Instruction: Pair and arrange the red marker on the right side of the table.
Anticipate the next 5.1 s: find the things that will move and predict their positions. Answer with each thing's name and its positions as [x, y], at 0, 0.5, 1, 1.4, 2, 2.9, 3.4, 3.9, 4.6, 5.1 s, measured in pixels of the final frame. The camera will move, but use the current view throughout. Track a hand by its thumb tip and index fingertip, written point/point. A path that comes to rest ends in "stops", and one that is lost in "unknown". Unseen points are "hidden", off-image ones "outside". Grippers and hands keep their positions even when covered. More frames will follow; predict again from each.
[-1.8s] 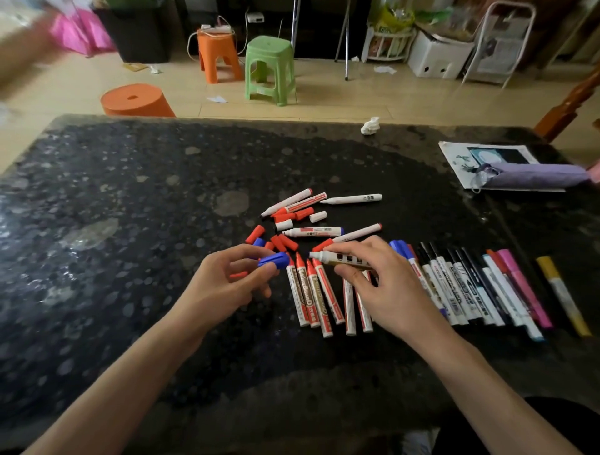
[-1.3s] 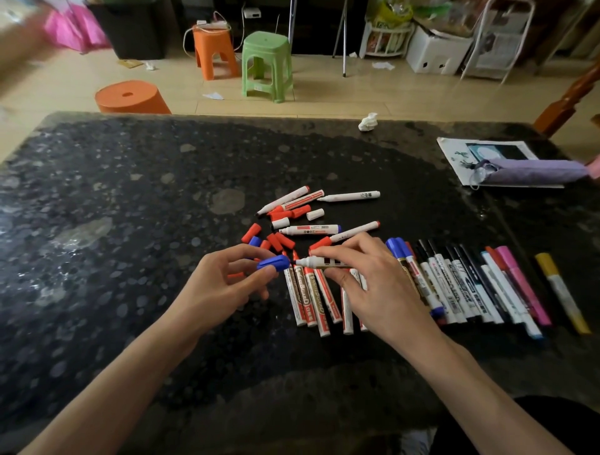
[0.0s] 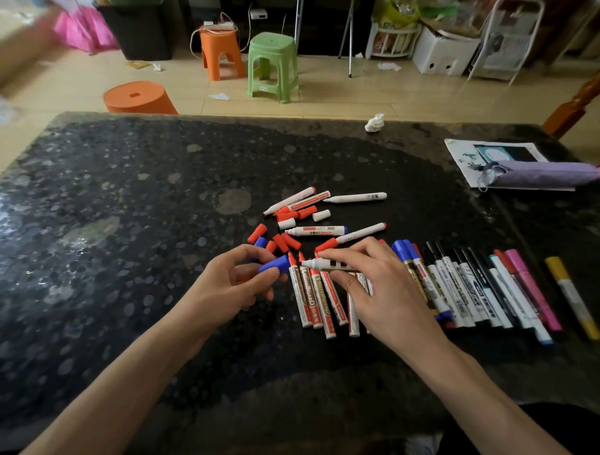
blue marker cap: [275, 265] [286, 282] [282, 281] [280, 280] [436, 252] stops
white marker with blue end: [330, 265] [320, 280] [314, 280] [312, 288] [449, 284] stops
blue marker cap: [261, 242] [261, 242] [261, 242] [261, 242] [260, 244] [260, 245] [256, 234] [279, 257] [280, 266] [287, 258]
white marker with blue end: [317, 231] [317, 231] [317, 231] [317, 231] [317, 231] [310, 231] [321, 218] [332, 248] [314, 266] [322, 269]
left hand: [275, 272]/[277, 264] [285, 288]/[295, 277] [282, 285]/[296, 272] [281, 286]/[295, 271] [282, 266]/[292, 253] [261, 249]/[248, 242] [255, 243]/[247, 240] [272, 263]/[283, 254] [272, 267]/[289, 257] [277, 259]/[294, 247]
right hand: [333, 271]/[321, 245] [318, 289]/[306, 258] [319, 290]/[310, 265] [306, 298]/[301, 272] [438, 267]/[453, 261] [316, 227]/[314, 219] [330, 218]/[327, 210] [349, 251]/[330, 241] [331, 271]/[317, 248] [322, 274]/[316, 255]

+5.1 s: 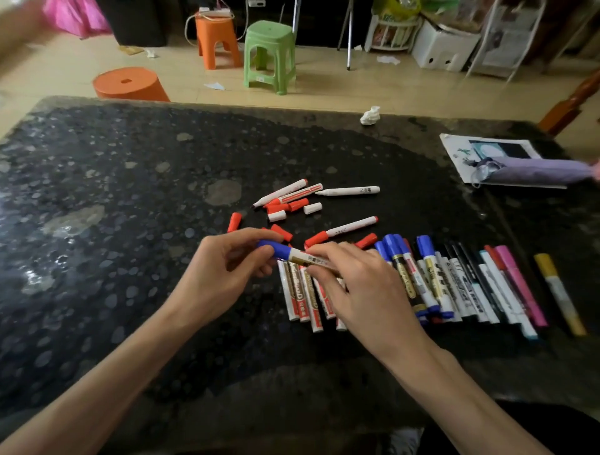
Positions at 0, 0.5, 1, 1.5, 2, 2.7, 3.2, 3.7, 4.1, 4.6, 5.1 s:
blue marker cap: [274, 250] [424, 229] [441, 246] stops
white marker with blue end: [310, 261] [438, 258] [453, 283] [456, 283] stops
red marker cap: [228, 268] [228, 268] [228, 268] [228, 268] [228, 268] [254, 254] [265, 257] [272, 265] [282, 254] [423, 242] [416, 246]
red and white marker: [322, 292] [322, 292] [322, 292] [322, 292] [318, 274] [309, 252] [301, 257] [301, 266] [321, 266] [444, 269] [439, 276]
left hand: [266, 251]/[283, 239] [296, 265]/[308, 247] [294, 263]/[306, 249] [277, 250]/[291, 241] [219, 249]/[219, 244] [261, 261]/[262, 251] [271, 264]/[274, 254] [277, 266]/[288, 259] [289, 262]/[296, 242] [308, 274]/[319, 259] [291, 267]/[302, 257]
right hand: [310, 267]/[305, 248] [432, 254]/[442, 247] [448, 262]/[457, 263] [378, 256]/[383, 246] [313, 273]/[327, 277] [327, 255]/[311, 240] [317, 259]/[303, 243] [320, 273]/[304, 251] [317, 270]/[312, 253] [435, 263]/[444, 263] [375, 265]/[382, 265]

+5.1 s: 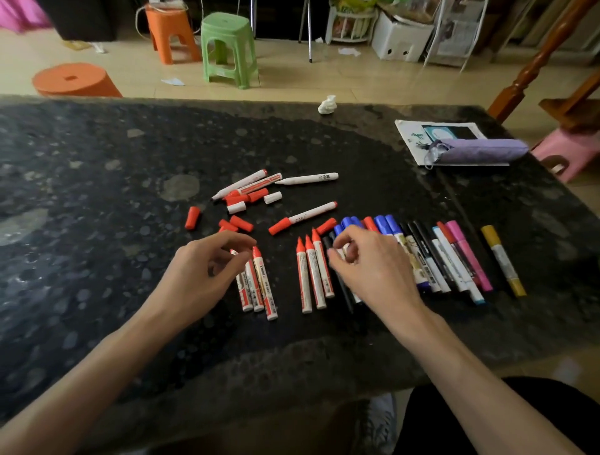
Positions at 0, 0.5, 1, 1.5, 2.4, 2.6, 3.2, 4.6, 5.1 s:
red marker cap: [213, 232] [213, 232] [191, 242] [210, 245] [222, 256] [219, 250] [364, 213] [354, 224] [354, 224]
red and white marker: [304, 276] [289, 273] [288, 241] [260, 239] [253, 254] [253, 253] [378, 237] [370, 258] [370, 258]
red and white marker: [243, 288] [243, 288] [243, 288] [243, 288] [243, 288] [243, 288] [243, 288] [174, 274] [188, 242]
short red marker cap: [228, 226] [228, 226] [228, 226] [228, 226] [228, 226] [228, 226] hidden [224, 225] [252, 229]
left hand: [247, 254]/[257, 244] [215, 249]/[225, 241] [201, 248]/[208, 234] [216, 253]/[216, 242] [226, 259]/[238, 250] [226, 255]/[238, 245] [236, 251]/[246, 230] [184, 255]/[175, 273] [200, 242]/[209, 240]
right hand: [330, 247]/[337, 245] [285, 269]/[304, 271] [288, 248]/[304, 254] [276, 246]/[269, 235] [273, 260]/[262, 242] [266, 258]/[257, 246] [373, 234]/[382, 228] [221, 232]/[227, 220] [252, 235]/[245, 222]

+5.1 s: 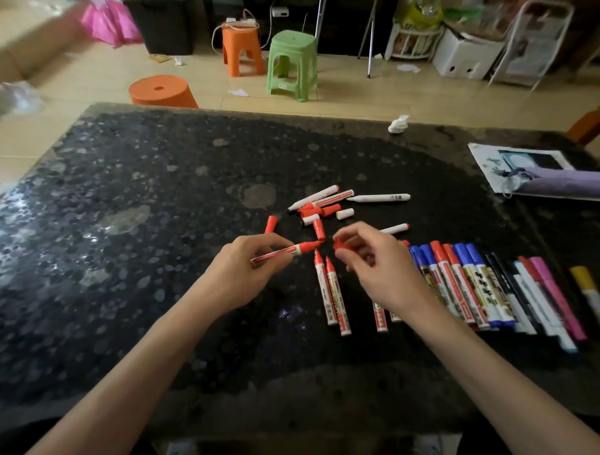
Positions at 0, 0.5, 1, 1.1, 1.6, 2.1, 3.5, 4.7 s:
red and white marker: [284, 252] [298, 262] [299, 268] [300, 269] [295, 271] [258, 245] [278, 259] [296, 273]
short red marker cap: [339, 246] [356, 257] [348, 267] [349, 269] [344, 270] [290, 283] [292, 230] [292, 230]
red marker cap: [271, 224] [271, 224] [271, 224] [271, 224] [271, 224] [271, 224] [337, 255] [349, 267]
left hand: [290, 253]/[297, 252] [302, 267]/[314, 261] [310, 268]/[318, 264] [311, 269]/[320, 267] [297, 269]/[302, 274] [262, 241]/[263, 251] [283, 261]/[292, 260] [305, 269]/[313, 272]
right hand: [337, 251]/[331, 238] [347, 263]/[340, 247] [339, 268]/[332, 252] [340, 269]/[333, 252] [333, 273]/[326, 262] [291, 287]/[282, 274] [341, 256]/[335, 242] [340, 270]/[335, 258]

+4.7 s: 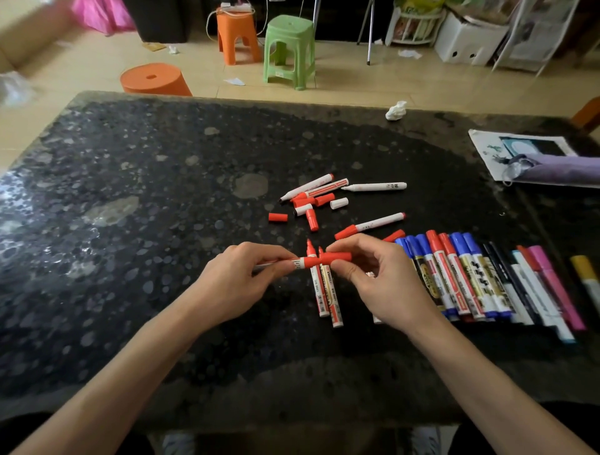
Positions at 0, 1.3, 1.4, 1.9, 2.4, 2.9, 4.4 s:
red and white marker: [284, 264] [271, 248] [270, 248] [278, 251] [279, 257] [287, 260] [445, 284]
red marker cap: [336, 257] [291, 275] stops
red marker cap: [346, 232] [341, 238] [331, 246] [337, 237] [319, 254] [327, 259] [427, 245]
slim white marker with red end: [381, 221] [392, 216] [392, 216] [380, 221] stops
red marker with gold label: [361, 286] [361, 286] [361, 286] [361, 286] hidden hidden [377, 284]
left hand: [294, 260]/[302, 263] [276, 245]/[276, 253] [274, 245]/[275, 253] [284, 249]/[288, 253] [296, 256]/[303, 258] [301, 256]/[311, 254] [282, 240]/[299, 234]
right hand: [331, 261]/[325, 248] [349, 240]/[340, 227] [336, 248]/[327, 238] [340, 237]/[341, 229] [319, 259]/[312, 246] [319, 265]/[311, 249] [351, 280]/[372, 282]

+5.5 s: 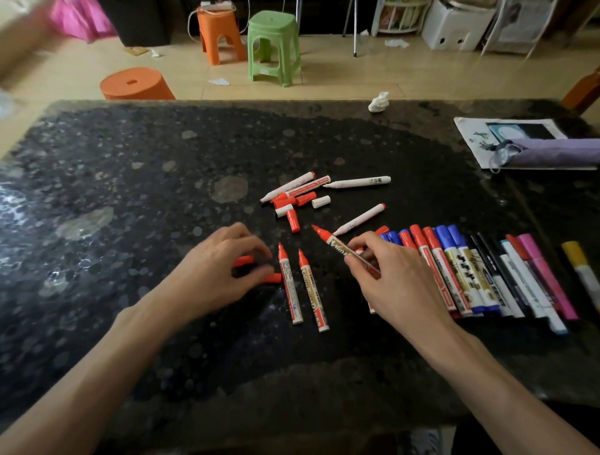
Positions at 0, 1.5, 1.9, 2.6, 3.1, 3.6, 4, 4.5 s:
red marker cap: [272, 278] [278, 264] [279, 260] [285, 272] [278, 271] [264, 258] [269, 257] [270, 254]
red marker with gold label: [344, 250] [308, 264] [313, 265] [320, 274] [320, 276] [330, 298] stops
red and white marker: hidden hidden hidden hidden hidden [361, 275] [354, 255] [326, 255]
left hand: [269, 273]/[269, 259] [279, 262]/[286, 266] [281, 259]/[292, 258] [288, 267]/[299, 272] [288, 275]/[298, 266] [277, 263]/[282, 250] [282, 262]/[282, 252] [277, 261]/[281, 252]
right hand: [345, 254]/[347, 242] [329, 270]/[313, 248] [323, 267]/[310, 251] [317, 279]/[313, 270] [312, 281]/[310, 269] [351, 263]/[362, 260] [350, 258]/[365, 259] [343, 256]/[328, 244]

